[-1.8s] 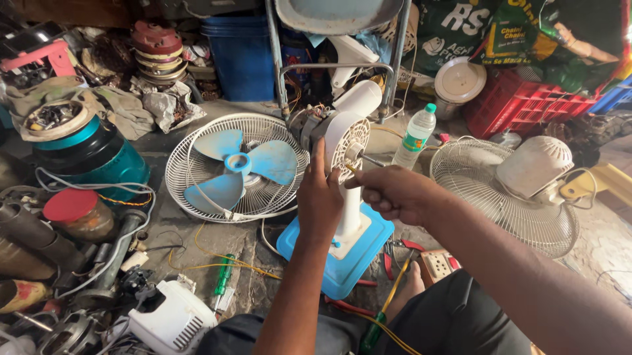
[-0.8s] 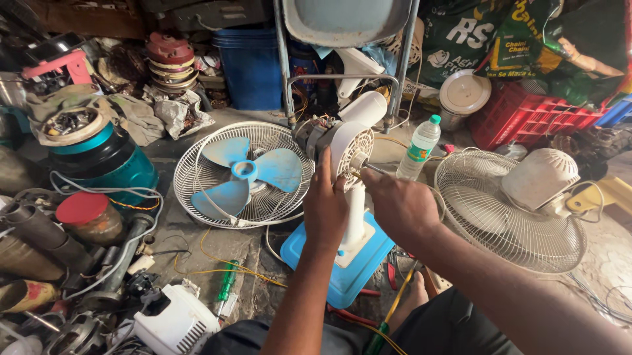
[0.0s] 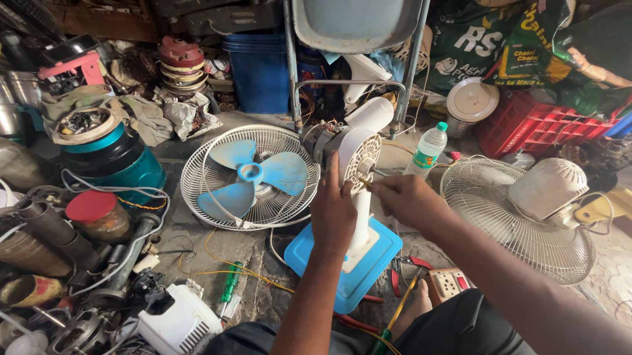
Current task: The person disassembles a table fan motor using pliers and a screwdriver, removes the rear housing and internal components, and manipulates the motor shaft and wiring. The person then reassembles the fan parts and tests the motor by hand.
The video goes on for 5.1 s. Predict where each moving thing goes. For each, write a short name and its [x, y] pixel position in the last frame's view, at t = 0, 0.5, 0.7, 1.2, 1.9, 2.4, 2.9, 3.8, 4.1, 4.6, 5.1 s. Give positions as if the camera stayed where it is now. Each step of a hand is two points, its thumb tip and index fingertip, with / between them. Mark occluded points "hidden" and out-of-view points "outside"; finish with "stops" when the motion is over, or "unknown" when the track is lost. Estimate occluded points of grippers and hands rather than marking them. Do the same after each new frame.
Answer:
yellow-handled screwdriver: [368, 183] [374, 187] [371, 186] [371, 188] [367, 186] [370, 186] [375, 188] [385, 201] [372, 197] [371, 204] [367, 200]
round white slotted motor cover: [359, 158] [358, 157] [358, 157] [357, 158] [358, 159] [359, 158] [358, 159] [351, 161] stops
left hand: [351, 181]/[333, 151] [350, 184]/[330, 152] [351, 185]/[328, 153] [349, 185]/[327, 154] [350, 185]/[329, 152] [349, 186]/[329, 153] [350, 185]/[328, 153] [345, 180]/[321, 154] [340, 181]/[316, 154] stops
right hand: [379, 190]/[372, 188] [375, 193]/[373, 181] [375, 194]/[373, 189] [374, 197]/[371, 182] [373, 193]/[375, 186] [372, 197]/[376, 184] [371, 196]/[376, 181] [382, 205]/[380, 193] [371, 202]/[368, 195] [375, 196]/[361, 200] [375, 196]/[364, 203]

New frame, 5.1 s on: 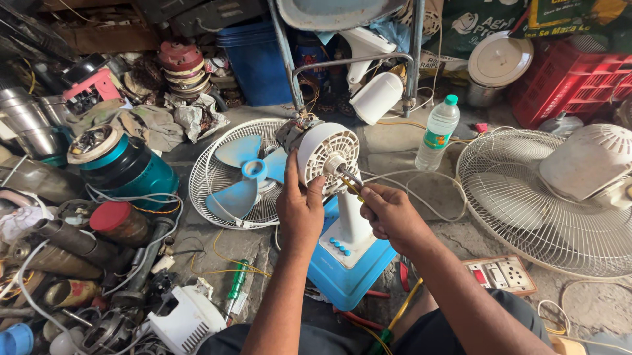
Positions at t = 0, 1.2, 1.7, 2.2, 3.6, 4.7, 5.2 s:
yellow-handled screwdriver: [358, 193] [359, 189] [367, 192] [372, 190] [383, 201] [390, 200] [388, 200]
left hand: [321, 176]/[294, 150] [321, 177]/[294, 150] [325, 177]/[298, 151] [326, 177]/[299, 151] [331, 174]/[305, 147] stops
right hand: [366, 189]/[356, 196] [357, 195]/[360, 196] [379, 188]/[374, 179] [366, 186]/[376, 179] [372, 186]/[360, 193] [382, 181]/[373, 190] [378, 185]/[370, 192]

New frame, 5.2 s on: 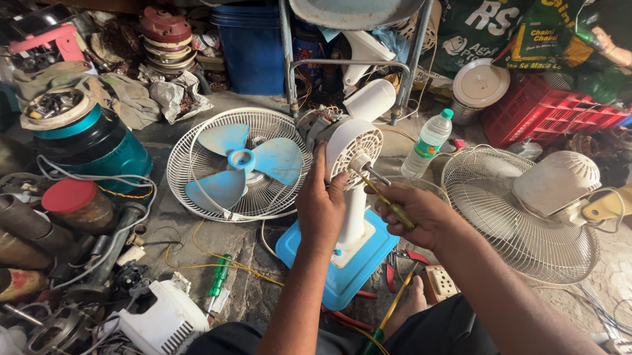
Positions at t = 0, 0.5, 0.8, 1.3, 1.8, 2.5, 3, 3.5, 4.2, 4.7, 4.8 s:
yellow-handled screwdriver: [390, 203] [389, 205] [388, 203] [428, 234] [389, 272] [300, 299] [312, 288] [357, 268] [317, 320] hidden hidden
round white slotted motor cover: [354, 152] [354, 153] [355, 152] [385, 188] [339, 267] [279, 266] [289, 258] [320, 238] [284, 267] [299, 268] [299, 269]
left hand: [346, 172]/[322, 142] [347, 173]/[323, 143] [347, 173]/[323, 143] [372, 207]/[348, 174] [319, 285]/[301, 250] [252, 256]/[268, 240] [274, 260]/[284, 247] [298, 254]/[312, 262] [260, 266]/[287, 247] [271, 267]/[295, 251] [279, 267]/[298, 252]
right hand: [382, 187]/[372, 193] [384, 190]/[377, 192] [379, 191]/[376, 194] [419, 244]/[413, 240] [363, 289]/[358, 283] [306, 294]/[291, 276] [316, 285]/[302, 264] [338, 258]/[340, 252] [311, 319]/[299, 289] [353, 285]/[339, 267] [346, 291]/[330, 273]

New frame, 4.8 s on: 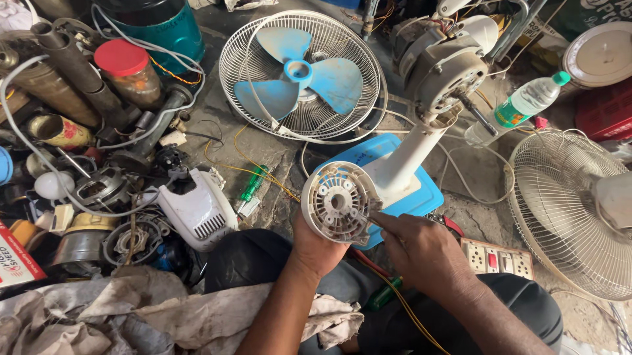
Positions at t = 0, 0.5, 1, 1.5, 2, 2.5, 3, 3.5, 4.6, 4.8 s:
yellow-handled screwdriver: hidden hidden hidden hidden [378, 231] [400, 226] [397, 242] [392, 247] [373, 221] [375, 221]
round white slotted motor cover: [340, 202] [341, 202] [338, 203] [327, 191] [354, 183] [372, 187] [366, 204] [362, 210] [341, 185] [337, 182]
white cup-shaped vented motor housing: [197, 209] [197, 209] [197, 209] [197, 209] [197, 209] [197, 209] [202, 208] [206, 177] [213, 200] [207, 201]
left hand: [320, 194]/[343, 185] [314, 191]/[342, 184] [313, 195]/[339, 186] [320, 194]/[330, 171] [332, 180]/[334, 170] [186, 170]/[185, 168] [201, 170]/[184, 174] [194, 216]/[194, 211] [212, 228]/[213, 214] [204, 239]/[209, 231]
right hand: [386, 237]/[374, 215] [382, 232]/[366, 212] [379, 236]/[365, 214] [370, 231]/[360, 206] [358, 230]/[365, 214] [384, 227]/[394, 214] [378, 240]/[387, 227] [373, 246]/[381, 233] [357, 220]/[361, 204] [356, 219]/[360, 202]

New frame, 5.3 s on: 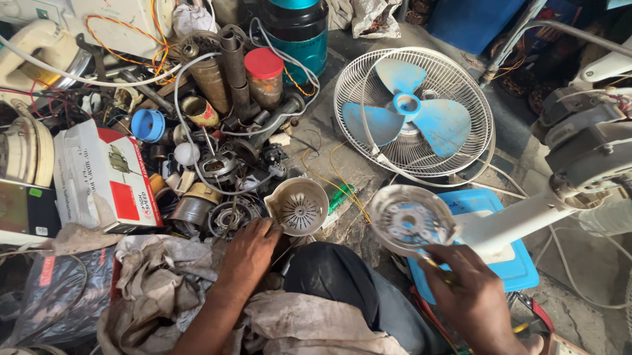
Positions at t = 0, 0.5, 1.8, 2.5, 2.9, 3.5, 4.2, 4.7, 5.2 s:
yellow-handled screwdriver: [442, 272] hidden [504, 302] [463, 305] [460, 303] [500, 304] outside outside outside
round white slotted motor cover: [412, 221] [302, 193] [301, 200] stops
white cup-shaped vented motor housing: [298, 206] [295, 216] [306, 213] stops
left hand: [268, 241]/[276, 226] [274, 238]/[281, 228] [284, 221]/[279, 205] [451, 293]/[468, 278] [535, 219]/[535, 221] [558, 178]/[548, 198] [498, 166]/[502, 159] [504, 174]/[508, 164] [442, 177]/[442, 158]
right hand: [422, 264]/[428, 248] [343, 226]/[322, 204] [503, 317]/[508, 300] [465, 316]/[465, 298] [461, 312]/[463, 297] [484, 303]/[494, 293] [615, 259]/outside [579, 198]/[618, 129] [575, 196]/[616, 128]

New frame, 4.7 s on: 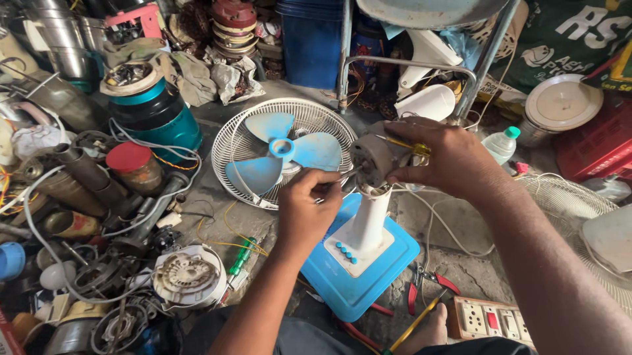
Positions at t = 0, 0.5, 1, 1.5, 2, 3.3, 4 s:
yellow-handled screwdriver: [413, 147] [412, 148] [410, 149] [411, 153] [407, 158] [487, 163] [440, 240]
left hand: [339, 184]/[338, 175] [296, 204]/[290, 189] [348, 170]/[342, 176] [341, 167]/[344, 165] [336, 164]/[339, 167] [329, 167]/[328, 169] [377, 160]/[365, 131]
right hand: [392, 183]/[390, 125] [390, 182]/[389, 125] [389, 183]/[393, 126] [386, 184]/[397, 127] [379, 183]/[397, 129] [463, 158]/[468, 149] [442, 241]/[433, 240]

